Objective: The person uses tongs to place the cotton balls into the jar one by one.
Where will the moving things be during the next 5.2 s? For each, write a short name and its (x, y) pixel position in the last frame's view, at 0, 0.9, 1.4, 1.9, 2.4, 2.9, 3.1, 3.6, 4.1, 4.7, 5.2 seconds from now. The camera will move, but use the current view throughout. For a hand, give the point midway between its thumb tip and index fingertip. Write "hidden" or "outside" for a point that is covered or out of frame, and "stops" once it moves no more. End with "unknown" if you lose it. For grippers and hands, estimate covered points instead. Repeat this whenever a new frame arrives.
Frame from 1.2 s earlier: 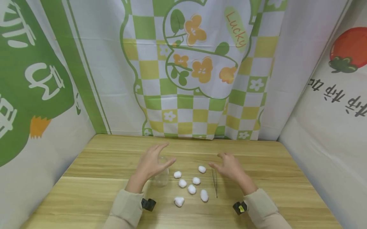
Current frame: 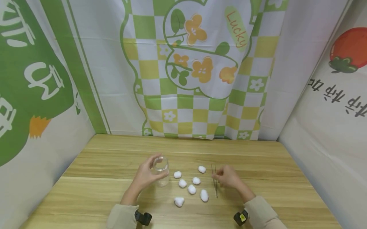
metal tweezers: (215, 181) (215, 180) (215, 181) (218, 179) (219, 173) (217, 171) (218, 172) (215, 172) (214, 173) (213, 171) (211, 168)
left hand: (160, 163) (161, 167) (162, 169) stops

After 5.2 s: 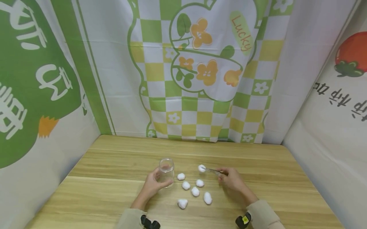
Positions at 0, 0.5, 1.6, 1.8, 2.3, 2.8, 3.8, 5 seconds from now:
metal tweezers: (215, 170) (213, 168) (205, 164) (204, 163) (201, 161) (195, 160) (186, 162) (184, 163)
white cotton ball: (202, 169) (199, 164) (191, 160) (189, 159) (186, 158) (180, 156) (170, 159) (167, 181)
right hand: (212, 171) (210, 168) (203, 163) (202, 163) (198, 161) (193, 160) (184, 162) (183, 163)

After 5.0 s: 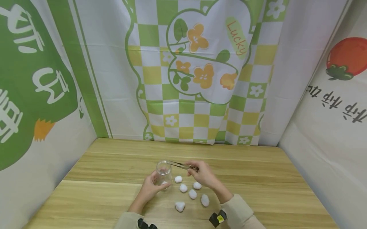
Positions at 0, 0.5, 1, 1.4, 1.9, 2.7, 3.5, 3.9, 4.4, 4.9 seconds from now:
metal tweezers: (181, 165) (189, 167) (190, 168) (191, 171) (191, 172) (192, 176) stops
right hand: (181, 166) (186, 166) (188, 168) (188, 171) (189, 173) (189, 176) stops

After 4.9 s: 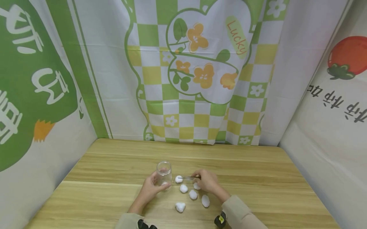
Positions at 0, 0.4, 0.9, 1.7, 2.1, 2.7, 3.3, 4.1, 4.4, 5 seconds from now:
metal tweezers: (190, 177) (192, 174) (192, 170) (192, 165) (192, 162) (189, 160) (183, 162) (179, 165) (180, 166) (183, 167)
white cotton ball: (179, 179) (180, 175) (180, 169) (179, 164) (178, 160) (174, 159) (168, 161) (165, 168) (162, 179) (162, 179)
right hand: (188, 177) (189, 173) (190, 170) (189, 164) (188, 161) (186, 160) (181, 162) (177, 166) (178, 166) (181, 167)

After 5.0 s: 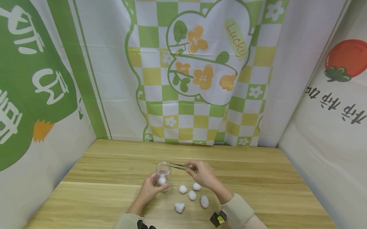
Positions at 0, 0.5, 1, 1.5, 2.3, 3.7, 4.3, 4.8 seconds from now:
metal tweezers: (182, 167) (186, 170) (189, 176) (192, 184) (194, 192) (193, 204) (193, 203) (193, 200)
right hand: (180, 167) (183, 170) (186, 176) (191, 184) (194, 192) (191, 203) (192, 201) (192, 198)

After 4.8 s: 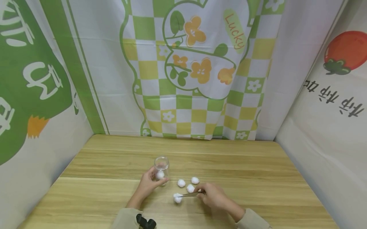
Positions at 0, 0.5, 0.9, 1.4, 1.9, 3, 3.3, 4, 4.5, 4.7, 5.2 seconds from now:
metal tweezers: (192, 194) (191, 189) (191, 186) (191, 181) (190, 177) (186, 166) (184, 163) (180, 161) stops
white cotton ball: (178, 198) (177, 192) (177, 188) (176, 182) (175, 177) (170, 166) (168, 162) (164, 160) (163, 160) (162, 160) (166, 175)
right hand: (191, 193) (190, 189) (190, 185) (191, 180) (190, 176) (185, 166) (183, 163) (179, 161) stops

